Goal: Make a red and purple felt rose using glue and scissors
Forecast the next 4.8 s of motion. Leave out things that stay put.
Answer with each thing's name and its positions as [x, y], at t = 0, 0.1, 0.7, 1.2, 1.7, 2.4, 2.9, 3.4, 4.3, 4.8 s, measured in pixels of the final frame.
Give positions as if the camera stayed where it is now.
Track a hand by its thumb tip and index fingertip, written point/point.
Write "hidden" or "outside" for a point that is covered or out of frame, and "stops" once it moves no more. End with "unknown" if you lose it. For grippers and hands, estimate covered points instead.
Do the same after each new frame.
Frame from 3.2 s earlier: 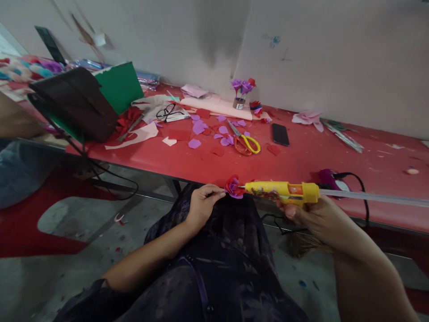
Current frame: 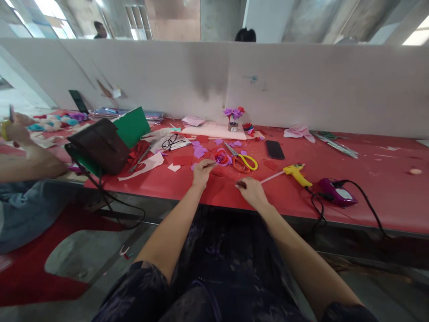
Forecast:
red and purple felt rose: [221, 157] [223, 160] [226, 163] [227, 164] [227, 164] [227, 164] [227, 163] [226, 163] [224, 162] [222, 162]
left hand: [216, 165]/[216, 163] [218, 166]/[216, 165] [221, 169]/[220, 167] stops
right hand: [238, 186]/[236, 186] [238, 185]/[235, 185] [238, 164]/[236, 166] [232, 163]/[232, 163] [233, 163]/[233, 164] [233, 164]/[232, 165] [233, 164]/[229, 162] [245, 162]/[241, 168] [244, 170]/[244, 166] [350, 162]/[328, 176]

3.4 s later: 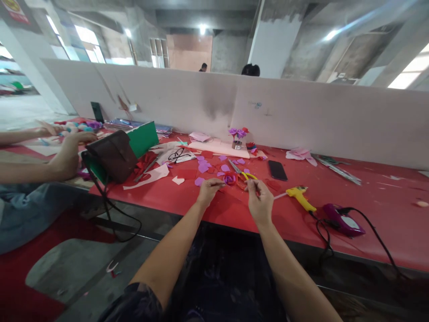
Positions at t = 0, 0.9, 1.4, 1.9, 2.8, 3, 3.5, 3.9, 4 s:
right hand: [250, 181]/[245, 186] [249, 188]/[249, 185] [353, 190]/[332, 202] [308, 195]/[301, 196] [246, 191]/[246, 183] [261, 197]/[258, 206] [259, 209]/[255, 214] [260, 184]/[254, 185] [260, 184]/[253, 189]

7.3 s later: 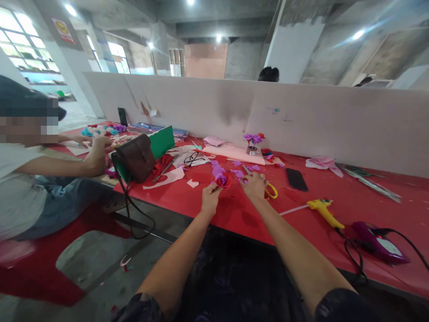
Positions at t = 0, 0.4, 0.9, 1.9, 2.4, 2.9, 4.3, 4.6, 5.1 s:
red and purple felt rose: [222, 180] [228, 182] [234, 177] [221, 182] [228, 183] [232, 187] [252, 199] [256, 202] [257, 206]
purple felt petal: hidden hidden [252, 187] [241, 189] [248, 194] [252, 198] [256, 208] [260, 210] [264, 213]
left hand: [225, 184]/[225, 186] [229, 188]/[229, 185] [238, 187]/[240, 187] [241, 184]/[233, 189] [248, 187]/[238, 193] [253, 194]/[247, 198] [255, 209]/[255, 213] [256, 212]/[256, 216] [255, 213]/[261, 211]
right hand: [243, 179]/[241, 181] [251, 176]/[255, 177] [252, 191]/[255, 187] [245, 198]/[246, 190] [255, 194]/[255, 191] [262, 190]/[258, 190] [257, 208]/[257, 210] [260, 209]/[260, 212] [262, 212]/[269, 216]

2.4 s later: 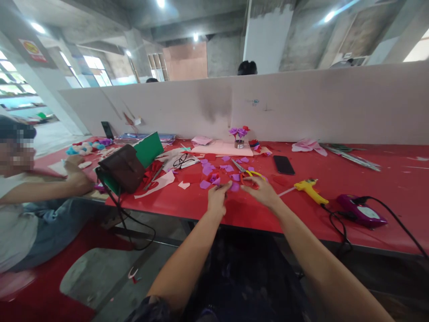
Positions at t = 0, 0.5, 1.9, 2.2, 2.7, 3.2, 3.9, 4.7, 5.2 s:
red and purple felt rose: [214, 180] [219, 182] [238, 191] [241, 193] [242, 197] [241, 199] [231, 197] stops
purple felt petal: [235, 187] [238, 190] [241, 199] [245, 200] [248, 202] [247, 205] [234, 204] stops
left hand: [233, 180]/[226, 188] [238, 186]/[235, 190] [242, 200]/[243, 204] [244, 202]/[244, 207] [241, 204]/[247, 201] [238, 203]/[246, 207] [229, 200]/[235, 205] [228, 199]/[233, 195] [228, 199]/[234, 200]
right hand: [242, 186]/[243, 183] [247, 181]/[245, 182] [242, 198]/[242, 200] [245, 199]/[245, 201] [246, 202]/[252, 204] [243, 205]/[252, 202] [241, 210]/[247, 210] [235, 202]/[238, 203] [235, 203]/[235, 203]

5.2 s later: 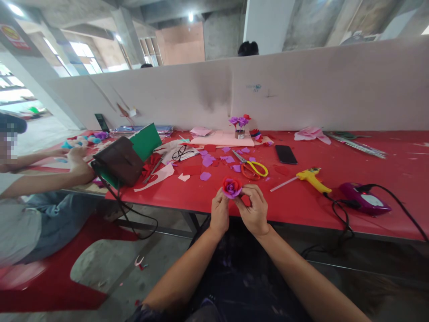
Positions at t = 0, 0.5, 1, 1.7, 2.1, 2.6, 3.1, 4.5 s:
red and purple felt rose: [232, 188] [223, 178] [230, 172] [223, 171] [224, 174] [227, 179] [229, 181] [230, 181]
yellow hot glue gun: [311, 178] [311, 178] [311, 178] [309, 177] [308, 175] [318, 171] [260, 191] [255, 192]
purple felt petal: [235, 195] [238, 183] [252, 185] [238, 190] [235, 192] stops
left hand: [229, 190]/[235, 191] [229, 186]/[232, 189] [240, 179]/[238, 188] [240, 190]/[235, 188] [233, 191]/[235, 190] [234, 195]/[231, 190] stops
right hand: [236, 194]/[236, 194] [243, 187]/[245, 187] [259, 191]/[255, 187] [313, 177]/[305, 173] [309, 186]/[311, 173] [305, 177]/[313, 180] [257, 197]/[263, 202] [250, 196]/[261, 206]

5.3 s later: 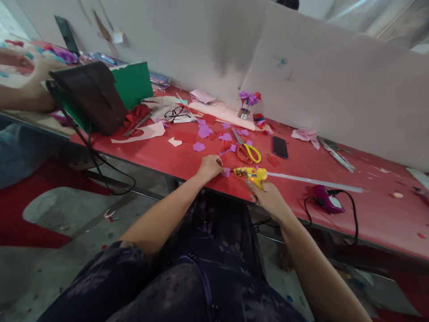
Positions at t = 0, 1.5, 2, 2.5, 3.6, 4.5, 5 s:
red and purple felt rose: [225, 157] [224, 157] [224, 156] [215, 147] [226, 143] [231, 143] [224, 147]
yellow hot glue gun: [253, 175] [254, 176] [271, 171] hidden [308, 173] stops
purple felt petal: [226, 172] [226, 171] [226, 171] [228, 168] [242, 177] [264, 166] [261, 186]
left hand: [223, 172]/[223, 168] [223, 172]/[222, 168] [224, 172]/[223, 168] [228, 167]/[227, 164] [241, 172]/[236, 162] [234, 160]/[235, 163] [227, 160]/[228, 166]
right hand: [245, 180]/[251, 192] [245, 182]/[253, 197] [262, 176]/[265, 187] unknown

